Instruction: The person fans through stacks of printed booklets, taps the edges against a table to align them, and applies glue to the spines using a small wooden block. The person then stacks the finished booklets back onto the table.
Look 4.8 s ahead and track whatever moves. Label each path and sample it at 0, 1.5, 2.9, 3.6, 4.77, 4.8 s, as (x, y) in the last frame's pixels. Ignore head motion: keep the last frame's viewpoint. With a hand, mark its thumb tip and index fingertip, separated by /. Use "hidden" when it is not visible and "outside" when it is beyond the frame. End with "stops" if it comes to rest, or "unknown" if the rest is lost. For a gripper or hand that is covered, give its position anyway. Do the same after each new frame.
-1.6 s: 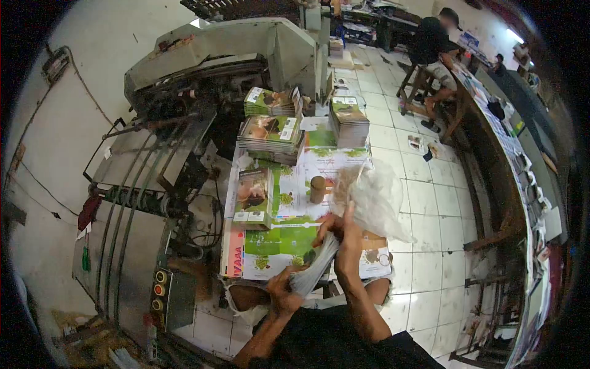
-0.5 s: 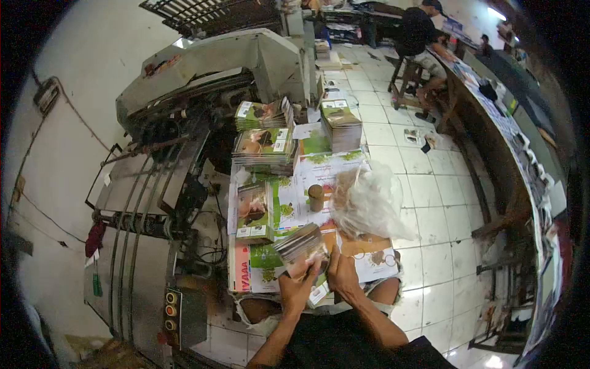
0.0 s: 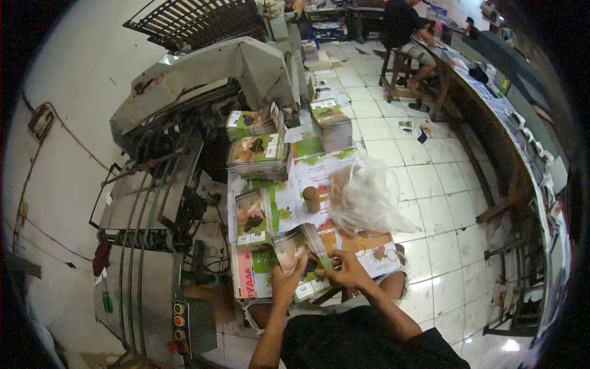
small cylindrical wooden block: (312, 199) (314, 233) (324, 266) (341, 266) (308, 229) (303, 225)
left hand: (303, 256)/(302, 255) (322, 281)/(297, 231) (296, 258)/(296, 229) (320, 277)/(298, 230) (320, 279)/(295, 230) (322, 281)/(296, 230)
right hand: (317, 271)/(322, 256) (320, 213)/(322, 228) (315, 256)/(324, 263) (338, 254)/(339, 261) (301, 209)/(310, 222) (293, 200)/(304, 212)

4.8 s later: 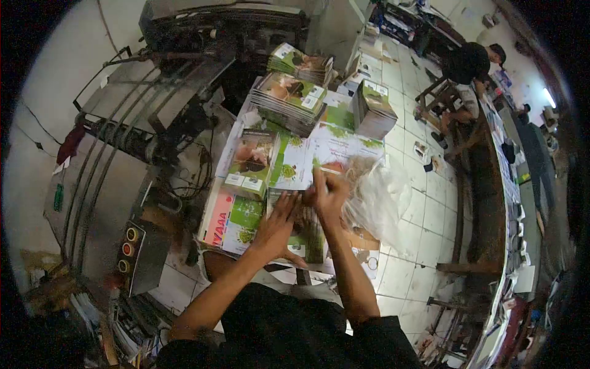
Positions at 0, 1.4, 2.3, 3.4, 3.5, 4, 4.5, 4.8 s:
small cylindrical wooden block: (312, 196) (325, 163) stops
left hand: (300, 261)/(299, 196) (290, 239)/(284, 209) (291, 246)/(284, 203) (287, 235)/(287, 227) (289, 237)/(284, 224) (288, 251)/(288, 231) (292, 241)/(302, 213) (288, 235)/(300, 214)
right hand: (317, 166)/(320, 183) (302, 243)/(322, 206) (342, 221)/(360, 191) (328, 226)/(317, 198) (318, 264)/(322, 209) (318, 252)/(321, 221) (317, 240)/(317, 213) (320, 245)/(322, 222)

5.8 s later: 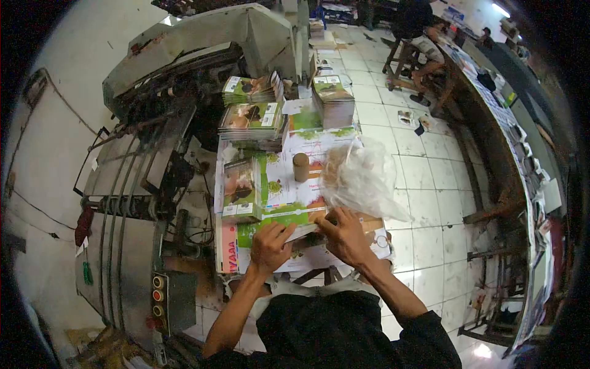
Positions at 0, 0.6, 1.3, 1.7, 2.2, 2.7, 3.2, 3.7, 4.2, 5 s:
stack of green printed booklets: (301, 232) (303, 234) (300, 232) (295, 236) (288, 234) (297, 235) (291, 234) (301, 237) (323, 245) (301, 249)
stack of green printed booklets: (241, 190) (241, 190) (241, 190) (241, 190) (241, 190) (241, 190) (241, 190) (244, 190) (270, 219) (273, 218)
left hand: (286, 238)/(293, 222) (282, 241)/(288, 225) (286, 239)/(285, 222) (274, 238)/(279, 228) (291, 259)/(264, 188) (293, 244)/(295, 240) (283, 231)/(282, 228) (244, 202)/(228, 194) (280, 235)/(253, 229) (266, 211)/(268, 222)
right hand: (324, 228)/(319, 217) (339, 232)/(335, 215) (335, 229)/(325, 212) (336, 234)/(324, 211) (305, 244)/(304, 218) (310, 248)/(319, 207) (294, 243)/(295, 226) (303, 244)/(303, 230) (328, 249)/(324, 230) (307, 254)/(303, 235)

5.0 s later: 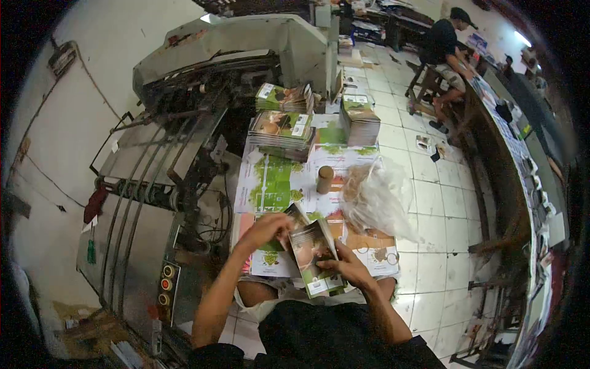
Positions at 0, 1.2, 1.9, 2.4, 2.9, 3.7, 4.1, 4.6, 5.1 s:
stack of green printed booklets: (316, 257) (316, 254) (309, 247) (302, 252) (298, 238) (299, 239) (304, 239) stops
stack of green printed booklets: (295, 224) (294, 227) (300, 250) (304, 239) (299, 220) (300, 220) (307, 221) stops
left hand: (289, 217)/(289, 227) (336, 233)/(326, 235) (288, 211)/(286, 213) (285, 238)/(286, 221) (285, 269)/(261, 208) (291, 214)/(288, 186) (299, 226)/(298, 197) (300, 264)/(296, 208) (300, 251)/(294, 198)
right hand: (322, 263)/(320, 244) (315, 253)/(315, 227) (318, 266)/(316, 266) (326, 269)/(335, 263) (340, 250)/(342, 213) (323, 254)/(317, 220) (323, 265)/(323, 229) (325, 238)/(324, 205) (313, 256)/(310, 226)

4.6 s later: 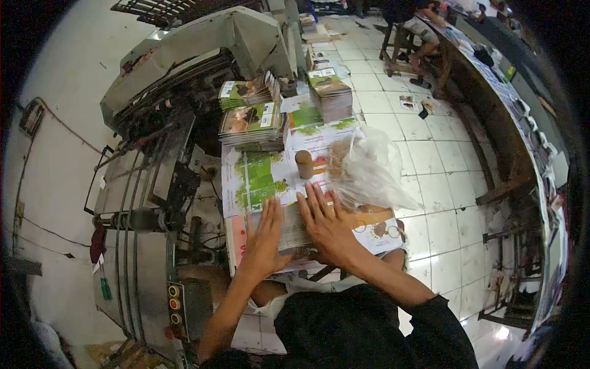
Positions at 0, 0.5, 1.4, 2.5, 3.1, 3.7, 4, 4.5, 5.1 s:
stack of green printed booklets: (292, 233) (293, 232) (295, 235) (289, 232) (287, 237) (293, 248) (295, 252) (274, 237) (288, 237)
stack of green printed booklets: (290, 215) (290, 213) (290, 216) (286, 218) (285, 221) (288, 231) (286, 234) (272, 222) (289, 222)
left hand: (296, 258)/(277, 202) (292, 244)/(273, 192) (278, 258)/(259, 237) (294, 238)/(275, 211) (283, 225)/(272, 220) (299, 232)/(278, 227) (303, 245)/(276, 238) (285, 246)/(258, 217) (294, 247)/(281, 215)
right hand: (313, 227)/(303, 194) (305, 247)/(294, 219) (323, 243)/(329, 194) (301, 238)/(291, 211) (279, 221)/(289, 213) (275, 203)/(296, 217) (294, 209)/(313, 215) (282, 213)/(296, 203) (344, 186)/(324, 185)

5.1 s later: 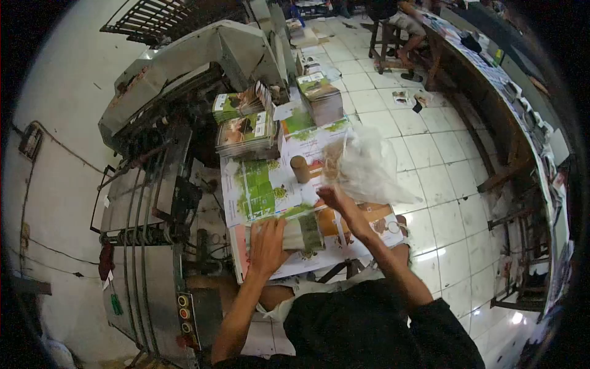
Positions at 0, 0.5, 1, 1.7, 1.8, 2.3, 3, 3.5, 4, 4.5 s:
stack of green printed booklets: (289, 241) (272, 235) (280, 245) (236, 196) stops
stack of green printed booklets: (289, 226) (267, 210) (271, 215) (243, 211) (242, 211) (241, 210) (241, 210) (241, 210) (241, 210) hidden
left hand: (296, 250)/(281, 220) (283, 243)/(263, 227) (277, 263)/(270, 248) (226, 202)/(232, 201) (226, 200)/(229, 205) (284, 291)/(284, 279) (298, 353)/(305, 344) (279, 336)/(280, 335) (284, 314)/(276, 307) (235, 130)/(246, 129)
right hand: (339, 187)/(320, 187) (302, 242)/(294, 207) (297, 255)/(300, 211) (287, 211)/(288, 212) (288, 216)/(290, 214) stops

